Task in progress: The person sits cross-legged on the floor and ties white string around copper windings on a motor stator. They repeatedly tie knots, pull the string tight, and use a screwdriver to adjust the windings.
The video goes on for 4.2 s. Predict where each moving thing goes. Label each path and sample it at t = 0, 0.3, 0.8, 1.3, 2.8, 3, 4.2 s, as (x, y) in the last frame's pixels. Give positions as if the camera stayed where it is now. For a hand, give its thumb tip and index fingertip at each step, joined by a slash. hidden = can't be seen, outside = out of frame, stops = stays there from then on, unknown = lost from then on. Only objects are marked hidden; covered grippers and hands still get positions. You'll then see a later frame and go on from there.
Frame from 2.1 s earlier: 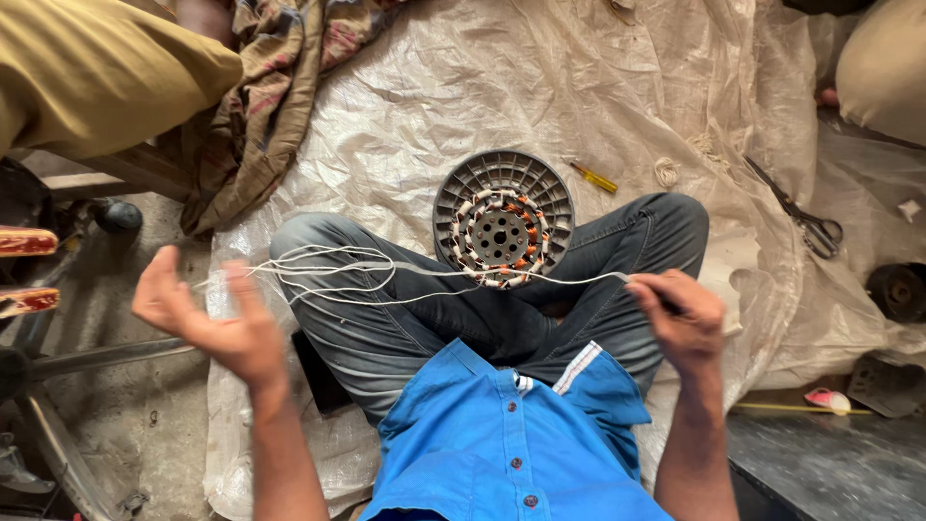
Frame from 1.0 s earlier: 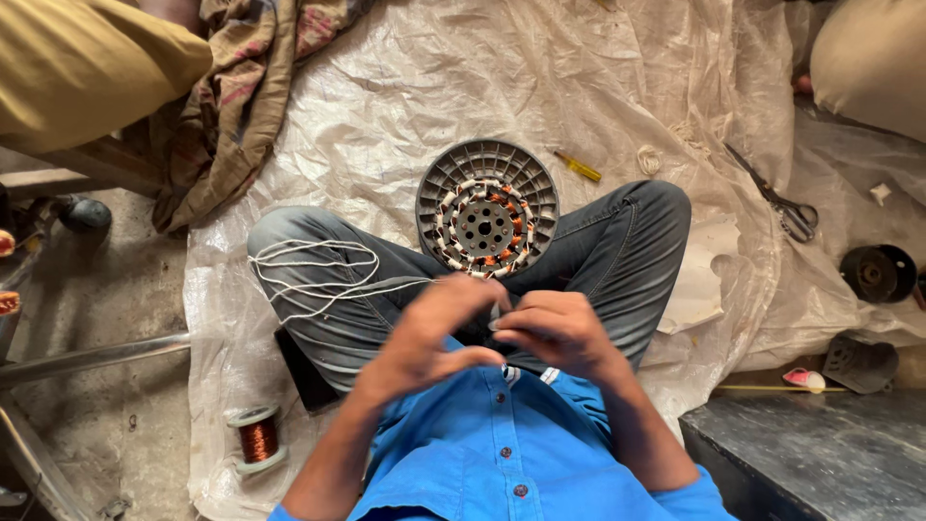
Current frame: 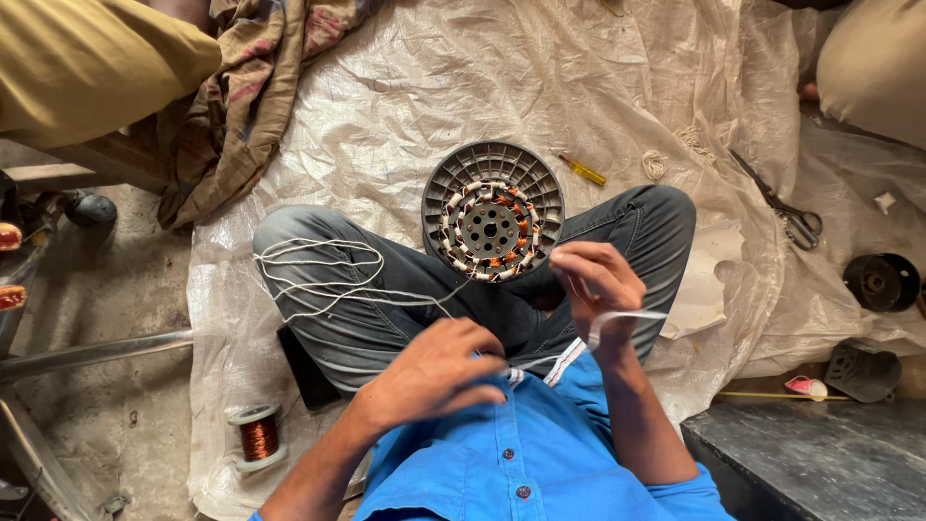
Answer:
left hand: (503, 407)/(502, 373) (470, 330)/(459, 299) (460, 281)/(455, 263) (476, 289)/(469, 254) (457, 273)/(460, 252) (461, 273)/(463, 255) (453, 283)/(454, 265)
right hand: (555, 261)/(556, 253) (526, 265)/(525, 255) (519, 273)/(509, 256) (517, 270)/(506, 253) (504, 251)/(499, 239) (494, 245)/(490, 236) (504, 236)/(499, 231)

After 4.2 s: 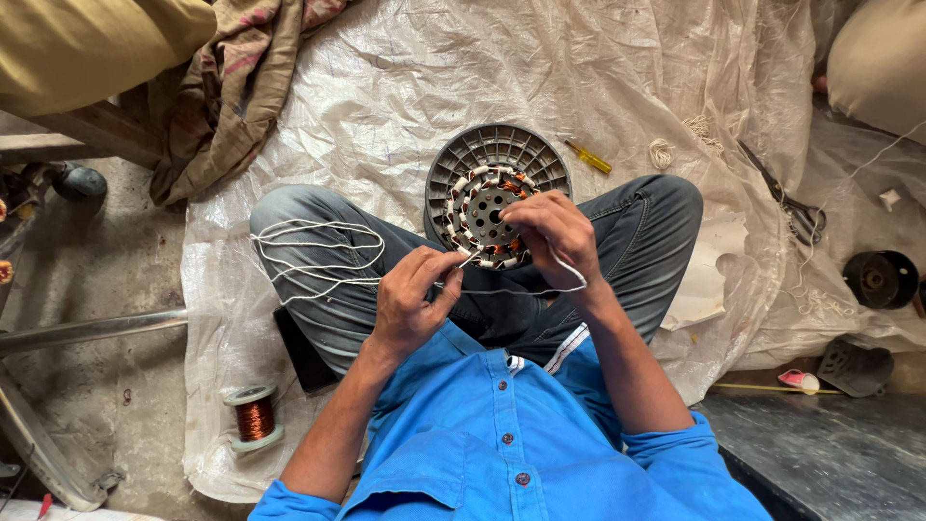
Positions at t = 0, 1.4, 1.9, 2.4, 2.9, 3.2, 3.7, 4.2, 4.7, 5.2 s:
black smartphone: (302, 353) hidden hidden hidden hidden (287, 338) (297, 337) (304, 340) (318, 348) (318, 348)
left hand: (458, 271)/(461, 252) (316, 301)/(293, 292) (312, 303)/(317, 295) (309, 303)/(294, 299) (314, 296)/(296, 295) (273, 310)/(273, 315) (325, 337)/(297, 311) (294, 268)/(288, 251) (474, 265)/(461, 244) (464, 265)/(459, 251)

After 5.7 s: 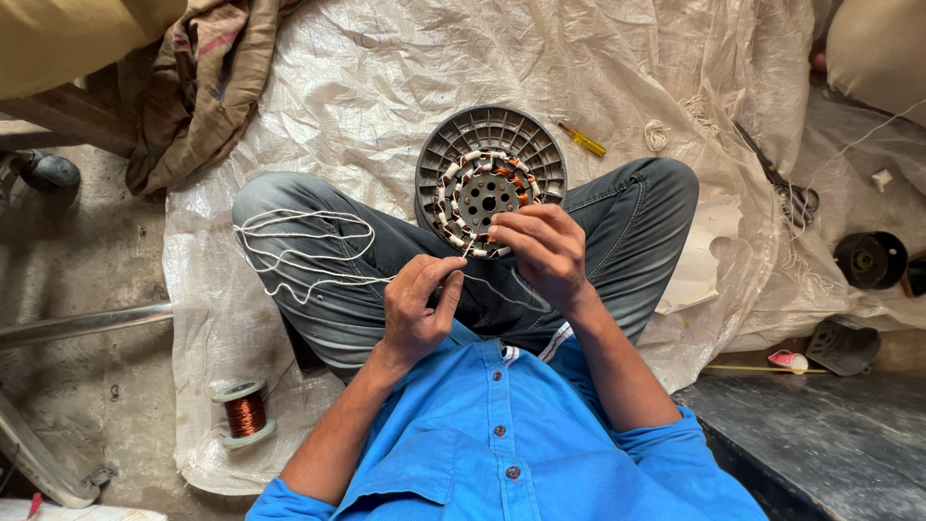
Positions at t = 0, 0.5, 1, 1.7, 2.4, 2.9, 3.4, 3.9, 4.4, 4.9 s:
white string: (362, 275) (362, 275) (360, 271) (362, 273) (361, 269) (361, 275) (357, 273) (365, 274) (373, 272) (394, 262)
left hand: (461, 272)/(461, 260) (449, 262)/(450, 246) (463, 258)/(446, 233) (486, 290)/(476, 285) (467, 254)/(452, 245) (472, 268)/(466, 259) (452, 244)/(448, 233) (473, 259)/(474, 242) (502, 291)/(498, 284) (504, 335)/(515, 337)
right hand: (503, 233)/(492, 225) (503, 227)/(495, 212) (503, 251)/(496, 241) (501, 295)/(502, 277) (518, 236)/(526, 233) (504, 235)/(513, 233) (493, 218)/(495, 210) (486, 223)/(489, 210) (478, 361)/(477, 341) (558, 306)/(545, 296)

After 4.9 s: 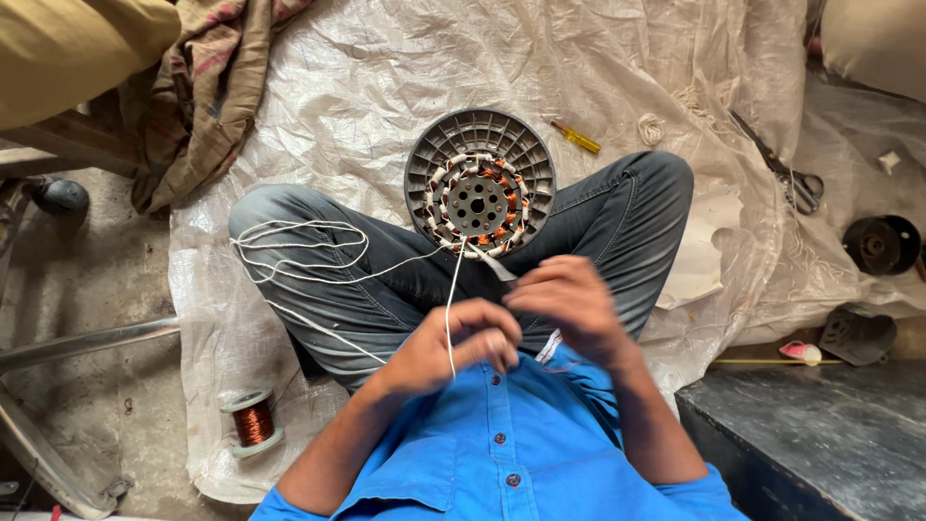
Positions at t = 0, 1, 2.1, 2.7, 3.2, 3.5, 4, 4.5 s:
white string: (385, 271) (490, 245) (494, 255) (479, 284) (491, 278) (501, 274) (485, 282) (486, 281)
left hand: (496, 339)/(508, 340) (482, 290)/(485, 286) (470, 301)/(477, 298) (495, 355)/(500, 335) (483, 330)/(484, 302) (473, 306)/(477, 292) (469, 308)/(471, 300) (473, 313)/(472, 299)
right hand: (550, 308)/(537, 298) (866, 217)/(907, 212) (596, 316)/(591, 304) (522, 282)/(531, 244) (510, 280)/(506, 262) (518, 270)/(517, 258) (505, 331)/(490, 297) (502, 299)/(495, 292)

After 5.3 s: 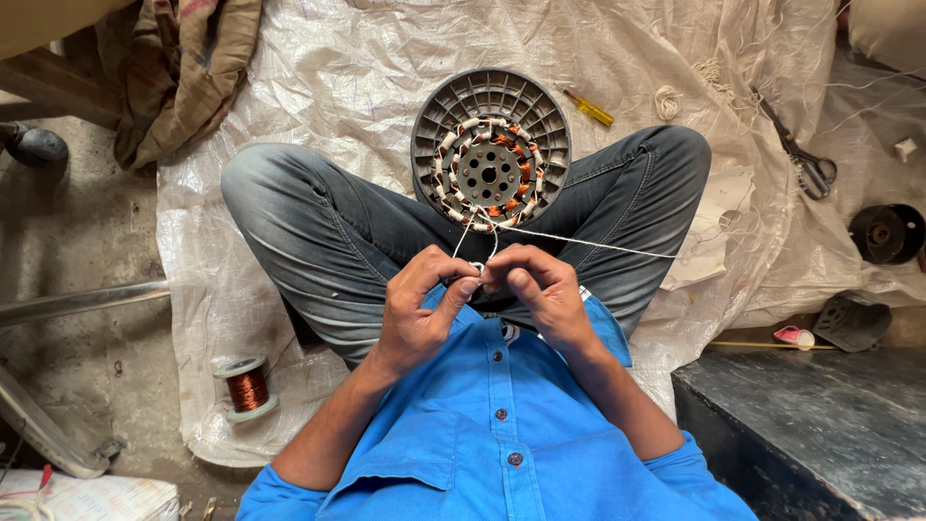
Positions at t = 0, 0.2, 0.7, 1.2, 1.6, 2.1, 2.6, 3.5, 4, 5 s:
white string: (491, 253) (474, 260) (475, 266) (483, 271) (492, 260) (497, 269) (507, 267) (500, 280) (492, 277) (511, 256)
left hand: (476, 283)/(472, 274) (474, 297)/(471, 293) (476, 331)/(473, 324) (492, 338)/(485, 322) (487, 334)/(483, 324) (481, 292)/(475, 270) (475, 280)/(473, 280) (482, 296)/(471, 290) (483, 312)/(469, 305) (481, 305)/(481, 294)
right hand: (512, 279)/(493, 266) (494, 280)/(484, 265) (491, 291)/(477, 279) (509, 272)/(503, 265) (495, 305)/(486, 286) (510, 283)/(508, 269) (532, 282)/(541, 250) (542, 326)/(539, 313) (527, 299)/(520, 292) (549, 245)/(528, 248)

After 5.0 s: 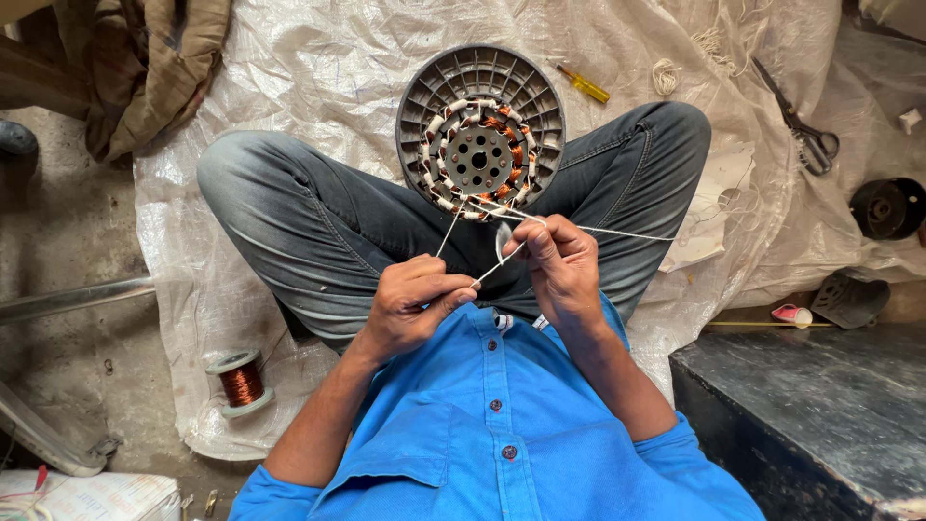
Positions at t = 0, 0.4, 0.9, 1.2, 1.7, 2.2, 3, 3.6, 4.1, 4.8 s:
white string: (502, 246) (507, 250) (488, 250) (488, 255) (492, 260) (494, 250) (485, 260) (483, 261) (485, 212) (482, 204)
left hand: (472, 297)/(472, 286) (469, 287)/(470, 283) (483, 279)/(480, 270) (474, 270)/(472, 264) (485, 279)/(482, 266) (485, 276)/(488, 256) (459, 286)/(460, 279) (439, 287)/(408, 294) (376, 198)/(402, 237) (428, 207)/(410, 254)
right hand: (541, 233)/(520, 237) (541, 238)/(525, 235) (518, 262)/(511, 249) (528, 246)/(534, 247) (489, 276)/(499, 266) (491, 265)/(498, 256) (498, 316)/(503, 254) (506, 267)/(518, 252) (607, 164)/(579, 212) (544, 109)/(553, 158)

